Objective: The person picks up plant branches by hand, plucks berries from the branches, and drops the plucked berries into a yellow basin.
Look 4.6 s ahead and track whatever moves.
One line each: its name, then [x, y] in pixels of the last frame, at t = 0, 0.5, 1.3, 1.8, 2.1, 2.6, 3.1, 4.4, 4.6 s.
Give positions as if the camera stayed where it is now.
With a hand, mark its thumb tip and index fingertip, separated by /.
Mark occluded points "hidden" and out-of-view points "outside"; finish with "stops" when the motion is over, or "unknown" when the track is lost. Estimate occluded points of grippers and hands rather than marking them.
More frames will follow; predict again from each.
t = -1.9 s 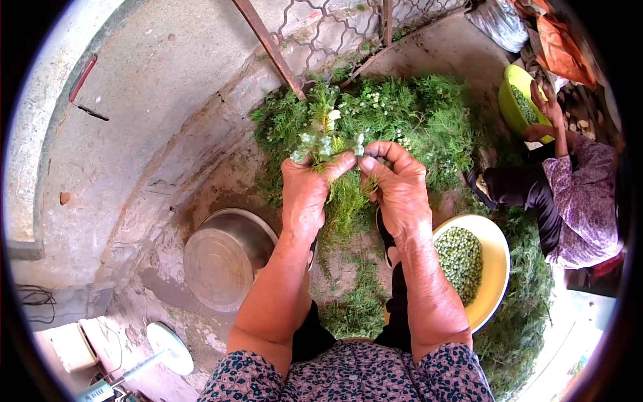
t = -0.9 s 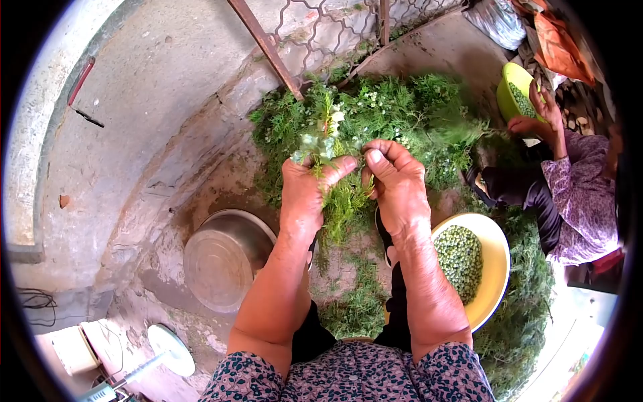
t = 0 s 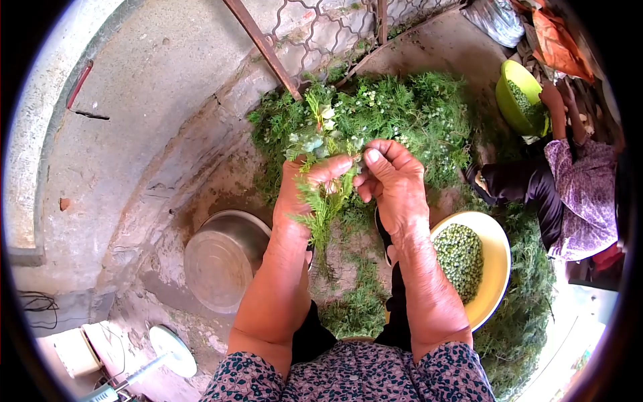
green cypress branch: [321, 169] [313, 178] [311, 185] [313, 185] [317, 179] [324, 169] [330, 170] [355, 169] [355, 170]
handful of green berries: [368, 159] [358, 155] [356, 166] [368, 193] [367, 178] [373, 167] [371, 159] hidden hidden
left hand: [346, 156]/[348, 144] [330, 155]/[334, 149] [321, 145]/[321, 162] [330, 160]/[331, 170] [341, 161]/[343, 153] [355, 168]/[347, 149] [354, 173]/[349, 160] [338, 169]/[344, 154] [340, 171]/[342, 150]
right hand: [370, 149]/[366, 147] [360, 158]/[356, 151] [347, 176]/[349, 156] [357, 165]/[351, 158] [368, 154]/[361, 146] [366, 159]/[358, 147] [350, 173]/[354, 155] [475, 259]/[473, 254] [479, 273]/[477, 267]

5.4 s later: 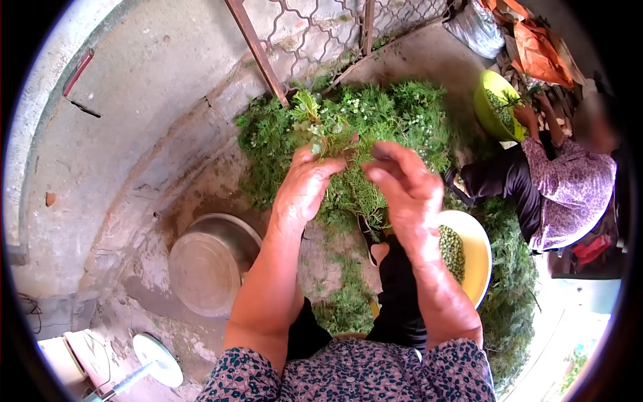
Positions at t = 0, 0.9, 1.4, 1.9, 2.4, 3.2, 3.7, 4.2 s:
green cypress branch: [342, 153] [334, 140] [341, 147] [351, 155] [355, 158] [357, 165] stops
left hand: [346, 159]/[344, 142] [345, 153]/[344, 141] [340, 143]/[339, 133] [348, 148]/[349, 140] [357, 154]/[358, 146] [361, 153]/[360, 145] [360, 156]/[359, 145] [358, 156]/[356, 154]
right hand: [376, 172]/[377, 149] [340, 174]/[346, 171] [342, 171]/[347, 168] [364, 157]/[367, 145] [368, 153]/[364, 147] [371, 151]/[371, 144] [383, 150]/[374, 147] [387, 143]/[382, 142]

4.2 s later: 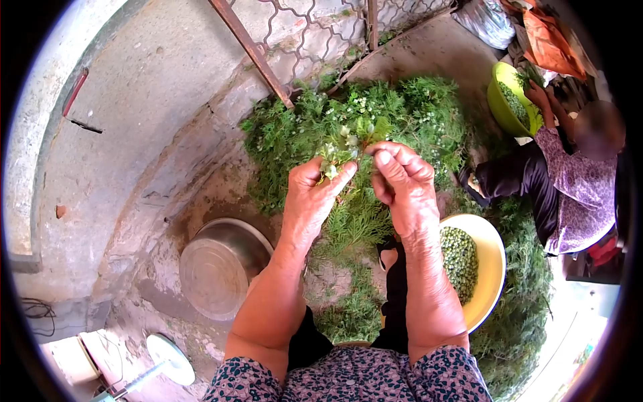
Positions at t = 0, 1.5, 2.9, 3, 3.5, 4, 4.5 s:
green cypress branch: [352, 183] [351, 186] [351, 217] [351, 218] [347, 217] stops
handful of green berries: hidden [386, 171] [373, 168] [374, 168] [375, 169] [372, 174] [373, 176]
left hand: [352, 168]/[350, 166] [356, 176]/[352, 174] [360, 190]/[356, 181] [361, 188]/[360, 179] [353, 179]/[351, 175] [361, 186]/[355, 182] [348, 180]/[344, 178]
right hand: [382, 155]/[376, 153] [398, 146]/[387, 144] [361, 174]/[355, 168] [363, 167]/[357, 170] [357, 177]/[358, 165] [378, 155]/[371, 161] [350, 182]/[350, 168]

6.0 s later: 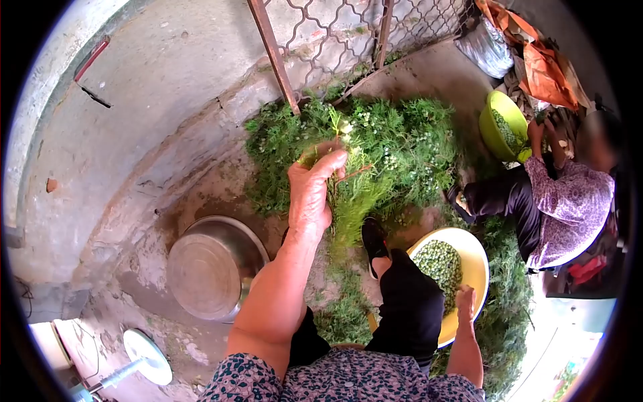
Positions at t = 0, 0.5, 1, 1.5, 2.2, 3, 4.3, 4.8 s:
green cypress branch: [350, 181] [348, 180] [345, 180] [367, 193] [367, 198] [367, 201] [361, 206] [376, 200]
left hand: [343, 155]/[343, 147] [346, 157]/[342, 146] [337, 155]/[334, 148] [369, 175]/[369, 168] [371, 172]/[372, 170] [368, 176]/[374, 175] [373, 166]/[375, 161] [377, 173]/[373, 169]
right hand: [456, 287]/[457, 285] [371, 205]/[363, 189] [368, 164]/[373, 148] [387, 161]/[387, 152] [399, 156]/[392, 155] [395, 158]/[388, 156] [392, 163]/[388, 159] [379, 169]/[388, 155]

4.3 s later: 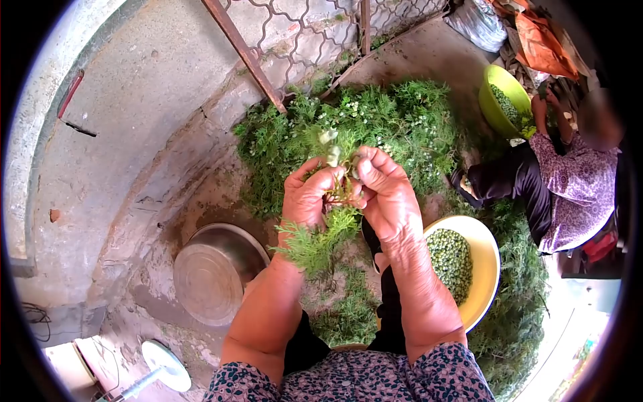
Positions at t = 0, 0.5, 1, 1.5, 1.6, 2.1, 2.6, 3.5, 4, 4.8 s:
green cypress branch: [330, 213] [346, 205] [342, 207] [338, 207] [342, 205] [340, 207] [343, 212] [330, 217] [335, 216] [335, 283]
handful of green berries: [357, 173] [361, 177] [366, 182] [371, 186] [373, 187] [389, 166] [389, 165] [390, 164] [376, 163] [403, 241]
left hand: [337, 167]/[341, 161] [346, 174]/[342, 170] [348, 176]/[343, 173] [344, 172]/[345, 176] [346, 171]/[346, 175] [342, 172]/[345, 179] [346, 173]/[353, 182] [335, 171]/[346, 183] [351, 177]/[348, 189] [337, 235]/[356, 248]
right hand: [362, 161]/[358, 156] [343, 170]/[354, 152] [349, 170]/[350, 157] [372, 165]/[361, 160] [369, 163]/[360, 157] [408, 142]/[395, 142] [364, 159]/[355, 164] [403, 143]/[392, 137] [349, 168]/[351, 150] [414, 221]/[397, 202]

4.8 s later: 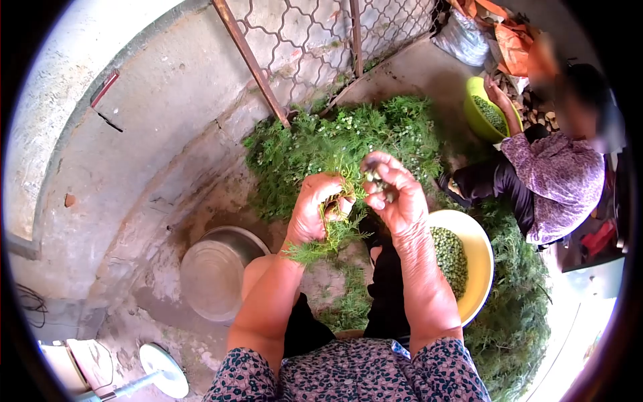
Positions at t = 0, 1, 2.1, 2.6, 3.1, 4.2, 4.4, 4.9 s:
green cypress branch: [334, 219] [373, 345] [385, 344] [380, 334] [386, 337] [375, 354] [375, 352] [346, 335]
handful of green berries: [380, 183] [423, 315] [428, 323] hidden hidden hidden hidden [456, 288]
left hand: [333, 180]/[347, 191] [390, 309]/[395, 320] [397, 313]/[405, 321] [396, 302]/[398, 300] [402, 313]/[404, 307] [405, 333]/[392, 330] [404, 329]/[394, 325] [344, 282]/[359, 294]
right hand: [384, 166]/[372, 156] [418, 321]/[406, 292] [438, 305]/[424, 301] [414, 312]/[414, 300] [423, 314]/[416, 310] [415, 328]/[404, 316] [406, 330]/[404, 316] [457, 284]/[459, 272]

